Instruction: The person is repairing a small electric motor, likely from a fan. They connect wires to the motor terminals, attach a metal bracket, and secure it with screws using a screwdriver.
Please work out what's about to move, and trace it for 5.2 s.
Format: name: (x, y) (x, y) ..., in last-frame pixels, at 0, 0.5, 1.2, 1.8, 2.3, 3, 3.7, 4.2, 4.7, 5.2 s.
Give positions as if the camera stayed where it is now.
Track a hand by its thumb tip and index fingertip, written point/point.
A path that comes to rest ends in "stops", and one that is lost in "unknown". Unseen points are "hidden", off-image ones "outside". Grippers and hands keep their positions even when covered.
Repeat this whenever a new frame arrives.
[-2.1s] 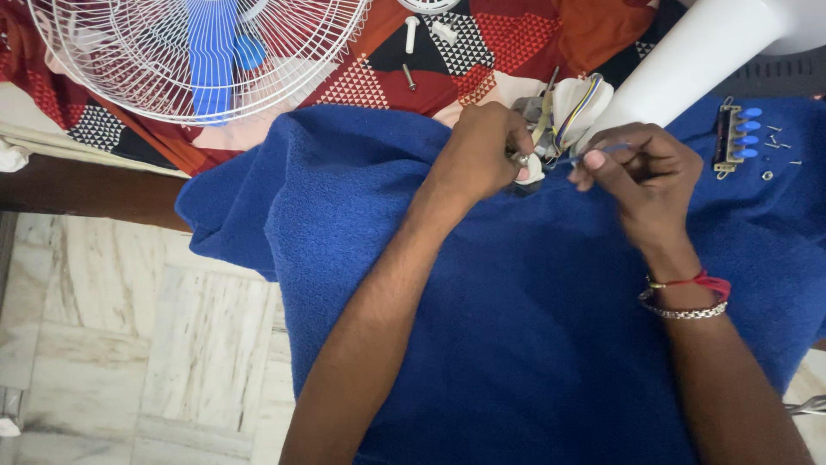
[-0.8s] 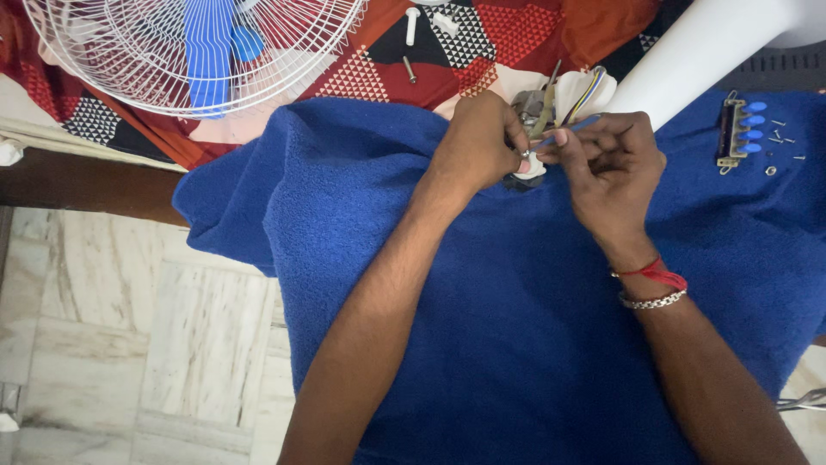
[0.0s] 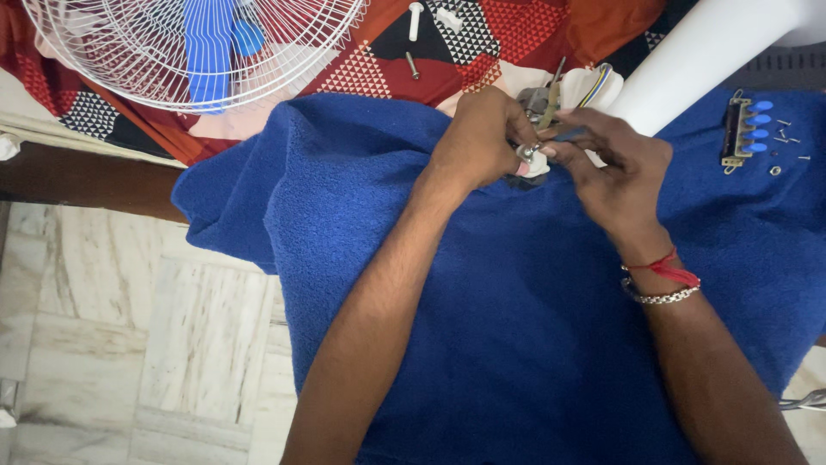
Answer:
small blue screwdriver: (565, 136) (557, 137) (553, 136) (549, 143) (550, 140) (552, 137) (561, 133) hidden hidden hidden
left hand: (529, 168)/(532, 137) (527, 165)/(530, 126) (525, 163)/(530, 125) (524, 162)/(530, 127) (527, 161)/(533, 127) (526, 148)/(528, 125) (525, 137)/(526, 124) (526, 150)/(528, 128) stops
right hand: (551, 143)/(570, 108) (569, 134)/(569, 114) (564, 119)/(570, 109) (564, 125)/(564, 120) (553, 132)/(551, 122) (563, 122)/(567, 107) (580, 114)/(577, 108) (598, 155)/(572, 132) (559, 159)/(569, 135) (588, 160)/(564, 139)

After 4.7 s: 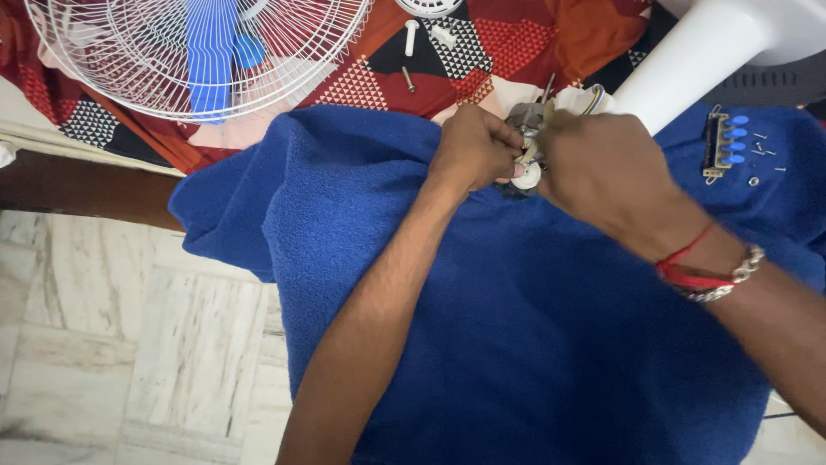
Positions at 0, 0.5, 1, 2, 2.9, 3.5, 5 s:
right hand: (549, 176)/(558, 154) (576, 177)/(554, 158) (565, 176)/(556, 158) (572, 181)/(556, 163) (576, 173)/(559, 152) (584, 177)/(565, 160) (560, 185)/(554, 160)

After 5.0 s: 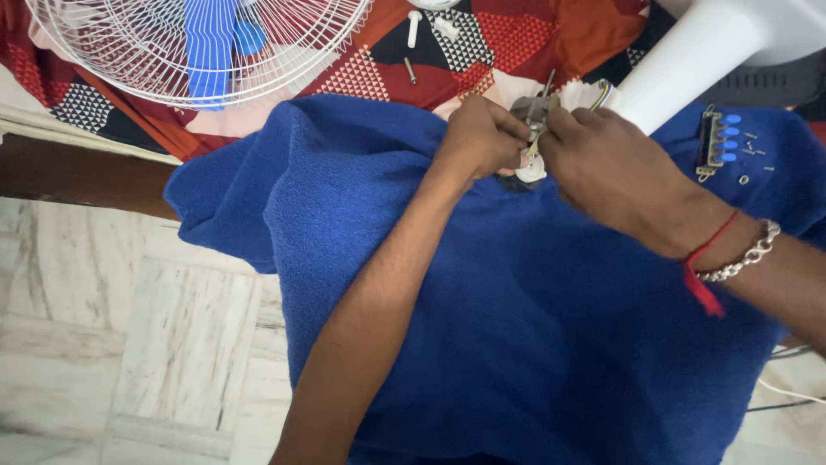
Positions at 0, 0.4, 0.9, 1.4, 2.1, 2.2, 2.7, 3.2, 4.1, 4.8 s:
right hand: (562, 175)/(557, 150) (552, 166)/(573, 155) (541, 158)/(549, 153) (566, 167)/(560, 150) (568, 166)/(561, 156) (570, 176)/(558, 160) (560, 153)/(559, 147) (571, 157)/(578, 145) (576, 165)/(558, 141) (574, 168)/(556, 144)

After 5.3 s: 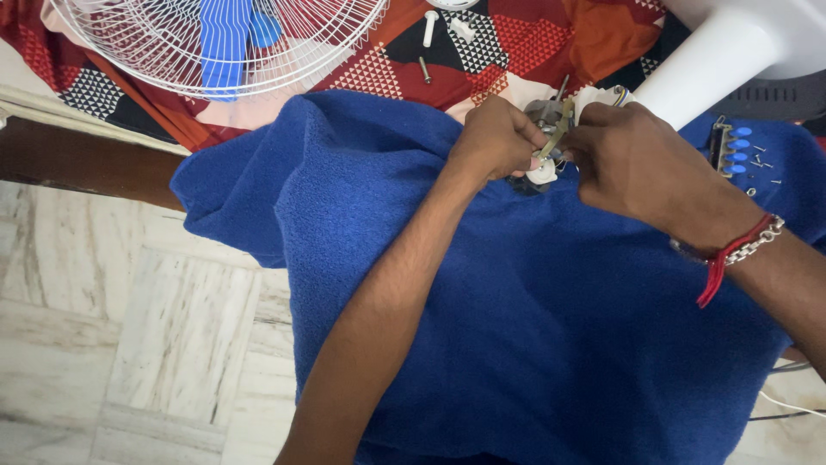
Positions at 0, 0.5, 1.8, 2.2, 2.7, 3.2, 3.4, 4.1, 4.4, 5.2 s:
grey metal fan motor: (546, 138) (543, 139) (527, 135) (525, 133) (530, 129) (533, 133) (532, 133) (538, 135) stops
small blue screwdriver: hidden hidden hidden hidden (562, 132) (564, 144) (564, 154) (573, 141) stops
left hand: (531, 162)/(544, 141) (532, 164)/(545, 140) (521, 137)/(513, 133) (511, 154)/(520, 135) (523, 155)/(524, 137) (519, 158)/(525, 142) (520, 158)/(526, 142) (523, 157)/(528, 142) stops
right hand: (585, 167)/(565, 148) (577, 172)/(572, 146) (551, 161)/(552, 142) (553, 151)/(538, 131) (541, 140)/(580, 107) (587, 130)/(573, 123) (575, 140)/(557, 139) (602, 136)/(577, 123) (592, 128)/(576, 103) (597, 130)/(595, 104)

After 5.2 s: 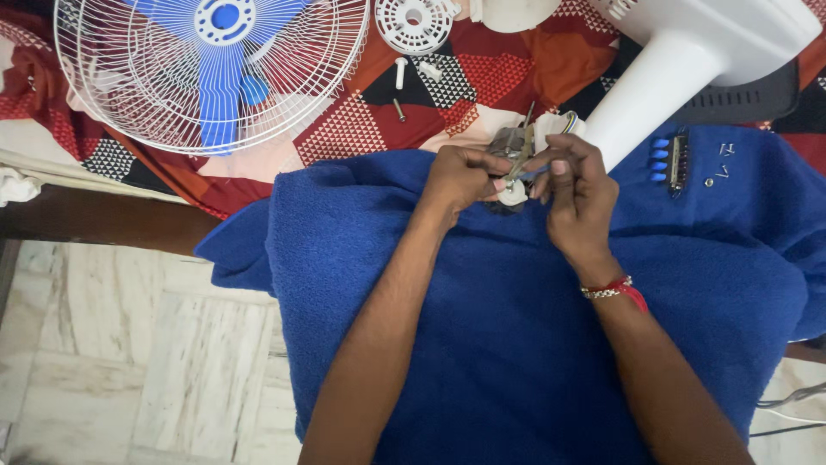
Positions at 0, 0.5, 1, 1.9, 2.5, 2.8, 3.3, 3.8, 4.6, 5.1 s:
grey metal fan motor: (514, 160) (512, 160) (513, 163) (511, 160) (509, 162) (514, 156) (524, 152) (507, 143) (520, 120) (522, 116)
small blue screwdriver: (536, 174) (541, 161) hidden hidden hidden hidden (549, 235) (540, 216) (551, 201) (559, 192)
white plastic fan stand: (648, 92) (648, 92) (648, 92) (642, 77) (623, 51) stops
left hand: (500, 182)/(509, 167) (500, 192)/(518, 170) (507, 145)/(504, 137) (472, 159)/(467, 148) (465, 142)/(463, 147) (467, 146)/(469, 156) (509, 148)/(483, 137) (510, 156)/(485, 162) (515, 120)/(503, 69) (511, 96)/(513, 109)
right hand: (556, 158)/(551, 135) (558, 158)/(551, 133) (645, 140)/(641, 132) (552, 164)/(614, 126) (586, 147)/(650, 120) (499, 192)/(538, 202) (525, 181)/(539, 201) (538, 154)/(532, 172) (563, 133)/(554, 181) (577, 120)/(565, 170)

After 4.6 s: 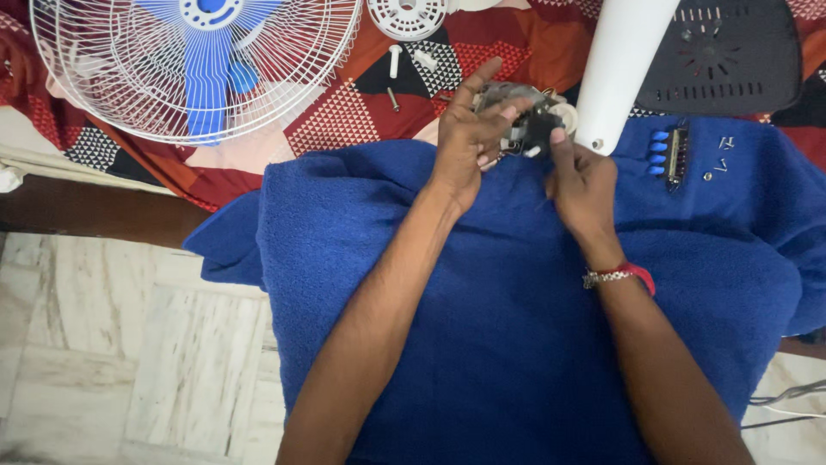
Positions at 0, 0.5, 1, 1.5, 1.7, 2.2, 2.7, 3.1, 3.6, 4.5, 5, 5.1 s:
grey metal fan motor: (516, 116) (518, 112) (534, 136) (525, 136) (531, 134) (529, 133) (528, 132) (528, 131) (526, 135) stops
small blue screwdriver: (547, 200) (555, 191) (586, 190) (642, 169) (671, 158) (612, 160) (608, 156) (617, 156) hidden hidden (621, 143) (622, 142)
left hand: (510, 117)/(500, 63) (507, 91)/(509, 105) (523, 132)/(507, 151) (527, 136)/(498, 140) (537, 133)/(508, 141) (529, 130)/(507, 134) (529, 128)/(508, 131) (531, 127)/(513, 132) (532, 131)/(508, 143) (532, 129)/(509, 147) (534, 135)/(508, 150) (532, 136)/(507, 153)
right hand: (560, 131)/(550, 179) (575, 117)/(562, 169) (611, 112)/(597, 156) (653, 147)/(699, 122) (655, 153)/(687, 138) (610, 152)/(614, 154) (619, 147)/(629, 143) (616, 142)/(631, 137) (599, 137)/(611, 132) (594, 134)/(582, 122) (605, 147)/(608, 135) (606, 147)/(610, 136)

